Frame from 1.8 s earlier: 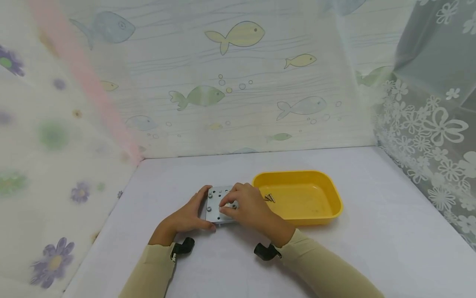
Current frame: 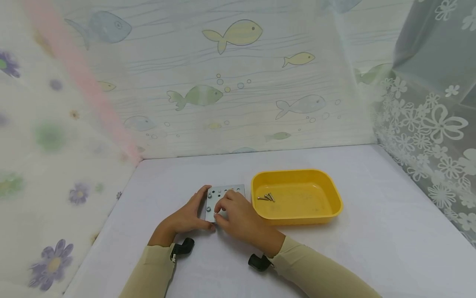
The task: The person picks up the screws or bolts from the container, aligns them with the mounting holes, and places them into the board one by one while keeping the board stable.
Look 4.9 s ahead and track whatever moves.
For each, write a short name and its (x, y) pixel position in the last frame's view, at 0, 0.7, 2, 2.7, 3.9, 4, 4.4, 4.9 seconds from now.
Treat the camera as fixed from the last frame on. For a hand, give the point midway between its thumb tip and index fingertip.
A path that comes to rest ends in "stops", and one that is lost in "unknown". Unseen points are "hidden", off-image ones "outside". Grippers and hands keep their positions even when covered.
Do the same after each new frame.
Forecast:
right hand: (214, 214) (213, 214) (217, 219) (217, 217) (239, 197) (242, 196) (253, 193) (258, 190)

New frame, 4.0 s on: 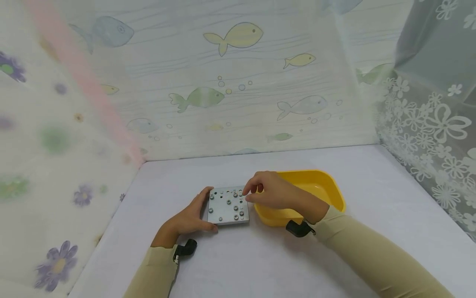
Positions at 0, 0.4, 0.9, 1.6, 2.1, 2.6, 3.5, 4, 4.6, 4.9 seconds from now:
small silver screw: (265, 200) (265, 200) (265, 200) (262, 200) (262, 201) (261, 196) (261, 186) (256, 181) (241, 187) (228, 190)
right hand: (244, 197) (255, 194) (260, 191) (260, 199) (259, 202) (261, 200) (260, 189) (256, 182) (240, 184) (228, 186)

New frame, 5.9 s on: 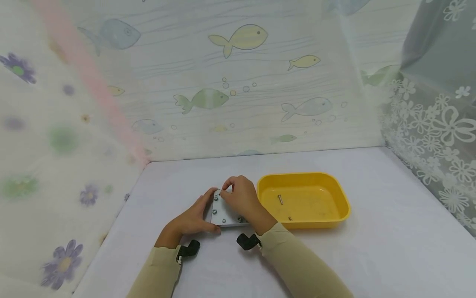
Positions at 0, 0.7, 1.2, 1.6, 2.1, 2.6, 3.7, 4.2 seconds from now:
right hand: (220, 191) (222, 195) (222, 195) (222, 195) (221, 195) (222, 196) (225, 191) (238, 185)

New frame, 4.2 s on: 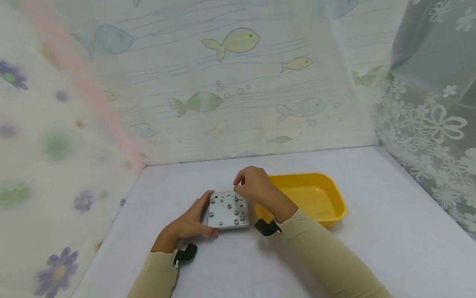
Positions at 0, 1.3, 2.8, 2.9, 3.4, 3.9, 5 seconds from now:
long silver screw: (277, 200) (277, 200) (279, 205) (279, 205) (278, 206) (278, 197) (252, 188)
right hand: (233, 187) (275, 195) (276, 203) (276, 203) (277, 202) (275, 196) (251, 186)

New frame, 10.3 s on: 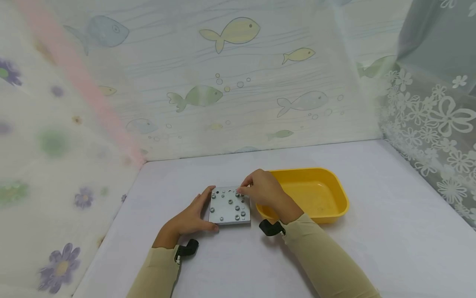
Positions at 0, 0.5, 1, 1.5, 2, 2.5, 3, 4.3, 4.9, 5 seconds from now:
long silver screw: (240, 192) (241, 192) (242, 190) (241, 200) stops
right hand: (237, 191) (238, 190) (240, 187) (238, 198) (239, 202) (239, 202) (239, 203) (245, 186) (271, 192) (274, 194)

